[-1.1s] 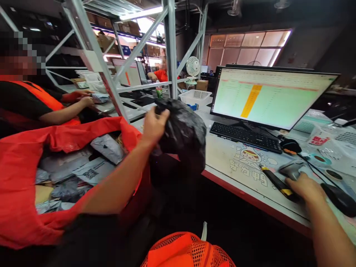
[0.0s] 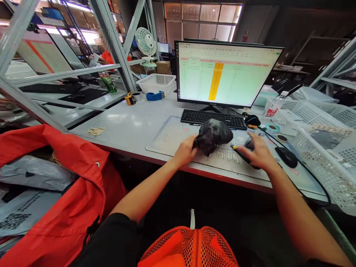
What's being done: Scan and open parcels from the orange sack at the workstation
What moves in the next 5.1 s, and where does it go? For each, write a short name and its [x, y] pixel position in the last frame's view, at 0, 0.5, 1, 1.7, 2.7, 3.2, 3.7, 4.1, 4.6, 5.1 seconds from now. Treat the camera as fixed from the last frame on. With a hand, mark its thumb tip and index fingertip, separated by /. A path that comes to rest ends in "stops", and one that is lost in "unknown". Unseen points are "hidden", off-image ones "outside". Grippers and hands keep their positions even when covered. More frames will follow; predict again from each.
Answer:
black plastic parcel with white label: [214, 136] [212, 152] [206, 159] [202, 157] [198, 156] [198, 156] [199, 156] [199, 159] stops
gray handheld barcode scanner: [252, 145] [260, 145] [260, 145] [256, 142] [241, 149] [240, 155] [253, 140] [257, 134] [260, 139] [260, 139]
left hand: [197, 146]/[202, 137] [190, 135]/[185, 142] [214, 150]/[211, 136] [215, 164]/[211, 144] [227, 185]/[222, 155] [224, 184]/[222, 160] [221, 184]/[222, 163] [216, 192]/[215, 158] [197, 179]/[209, 157] [195, 176]/[208, 157]
right hand: [238, 147]/[247, 134] [223, 130]/[227, 138] [214, 152]/[215, 140] [251, 147]/[261, 141] [242, 162]/[242, 158] [243, 169]/[242, 164] unknown

